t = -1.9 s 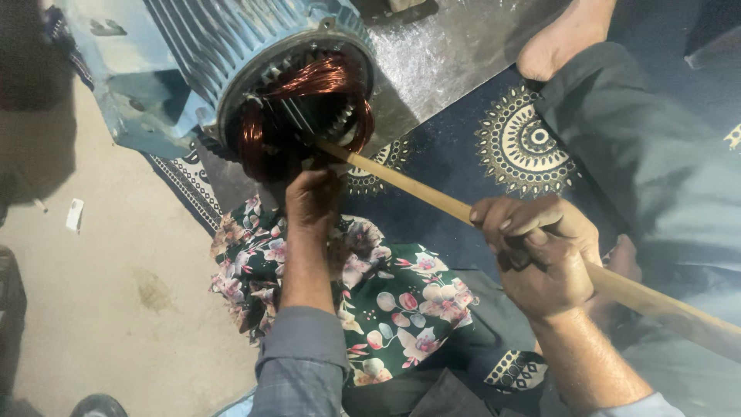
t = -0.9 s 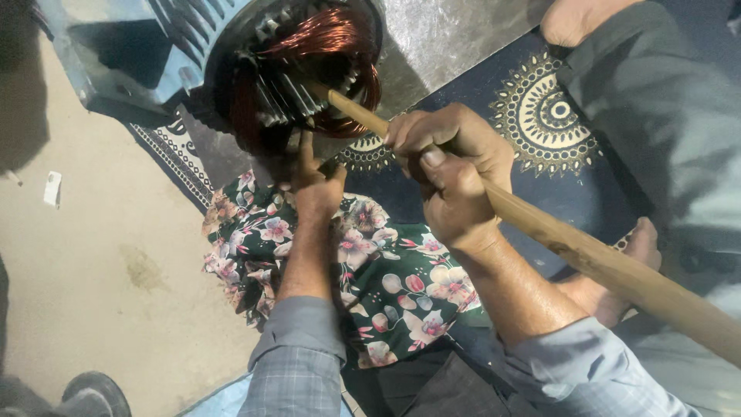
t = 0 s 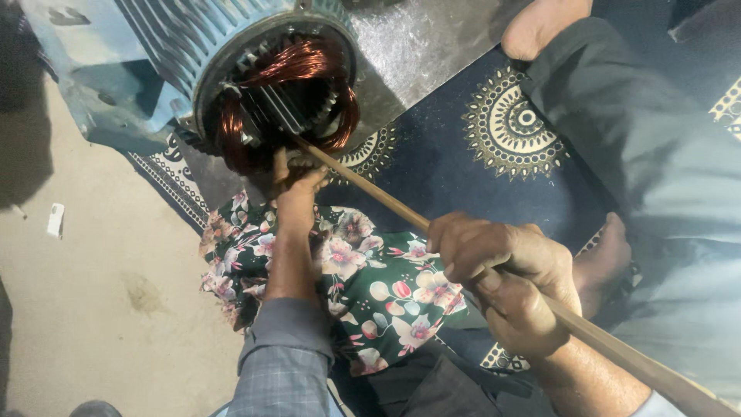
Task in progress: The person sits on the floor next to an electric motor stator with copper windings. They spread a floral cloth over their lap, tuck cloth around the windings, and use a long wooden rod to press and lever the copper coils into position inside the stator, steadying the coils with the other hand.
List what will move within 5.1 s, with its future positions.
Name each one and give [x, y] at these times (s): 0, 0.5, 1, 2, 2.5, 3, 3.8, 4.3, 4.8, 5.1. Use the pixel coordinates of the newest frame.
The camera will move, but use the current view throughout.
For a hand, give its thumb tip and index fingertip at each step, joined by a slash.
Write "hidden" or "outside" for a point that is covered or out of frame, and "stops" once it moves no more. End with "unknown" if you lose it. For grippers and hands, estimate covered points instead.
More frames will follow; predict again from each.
long wooden rod: [504, 276] [507, 248] [445, 223] [473, 263] [483, 262] [465, 227] [514, 237] [459, 183] [498, 220] [504, 278]
left hand: [323, 167]/[302, 152] [326, 167]/[284, 151] [327, 178]/[286, 146] [327, 176]/[281, 145] [326, 174]/[291, 148] [322, 172]/[298, 151] [351, 191]/[302, 151] [354, 192]/[308, 151] [339, 184]/[298, 154] [323, 180]/[308, 178]
right hand: [499, 285]/[468, 282] [533, 267]/[510, 267] [549, 287]/[523, 277] [439, 258]/[418, 248] [510, 286]/[488, 286] [548, 248]/[529, 265] [491, 214]/[473, 213] [360, 112]/[347, 106] [421, 171]/[408, 176] [494, 282]/[472, 277]

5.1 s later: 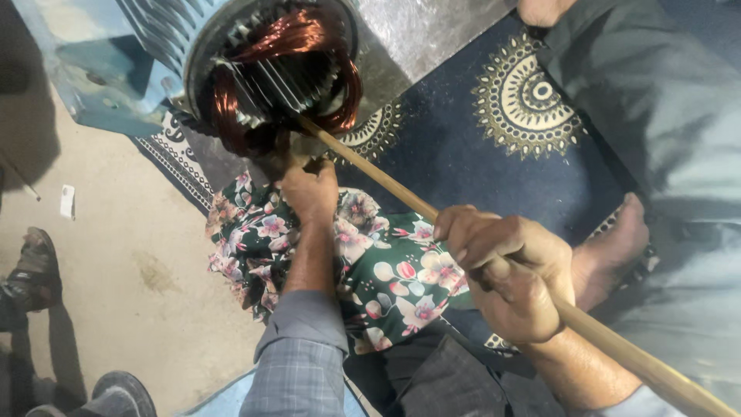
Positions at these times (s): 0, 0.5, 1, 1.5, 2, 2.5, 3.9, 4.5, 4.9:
long wooden rod: [509, 269] [521, 277] [448, 155] [432, 132] [515, 214] [449, 163] [490, 233] [402, 123] [465, 169]
left hand: [326, 160]/[311, 158] [320, 145]/[290, 99] [351, 164]/[303, 119] [361, 156]/[312, 117] [290, 139]/[286, 134] [311, 129]/[289, 120] [290, 134]/[290, 134] [305, 123]/[298, 129] [276, 125]/[284, 125]
right hand: [498, 273]/[475, 267] [579, 319]/[537, 301] [394, 114]/[381, 105] [346, 73]/[325, 69] [473, 184]/[459, 187] [443, 150]/[425, 144] [504, 258]/[501, 247] [370, 94]/[361, 88] [391, 133]/[377, 125]

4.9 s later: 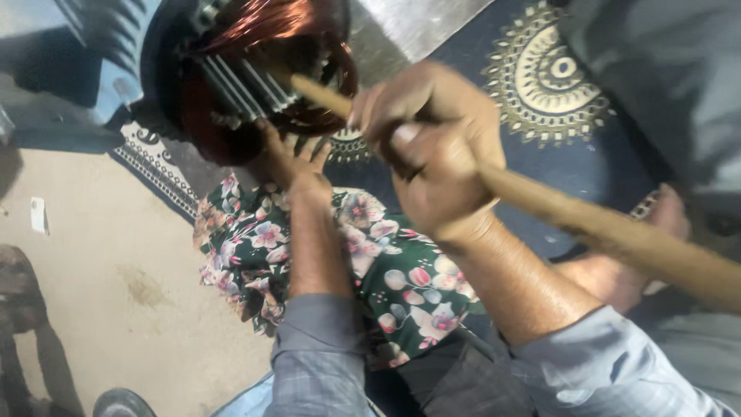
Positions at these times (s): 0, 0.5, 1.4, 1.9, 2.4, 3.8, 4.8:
long wooden rod: [515, 190] [595, 300] [508, 190] [591, 316] [469, 150] [538, 195] [472, 222]
left hand: [261, 124]/[270, 122] [280, 124]/[284, 127] [270, 121]/[268, 127] [278, 128]/[277, 127] [286, 114]/[281, 123] [287, 127]/[285, 138] [372, 128]/[368, 140]
right hand: [414, 145]/[394, 134] [571, 309]/[543, 307] [438, 147]/[419, 148] [576, 325]/[552, 323] [494, 148]/[470, 139] [632, 219]/[581, 214] [608, 259]/[540, 287]

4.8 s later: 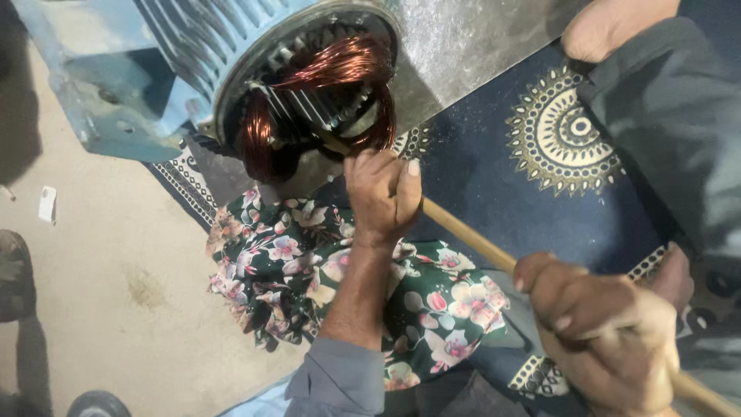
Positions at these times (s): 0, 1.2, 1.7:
long wooden rod: [509, 264] [499, 292] [498, 337]
left hand: [414, 165]/[406, 174] [399, 167]/[391, 184] [417, 208]/[406, 225]
right hand: [647, 314]/[578, 332] [557, 384]/[528, 366] outside

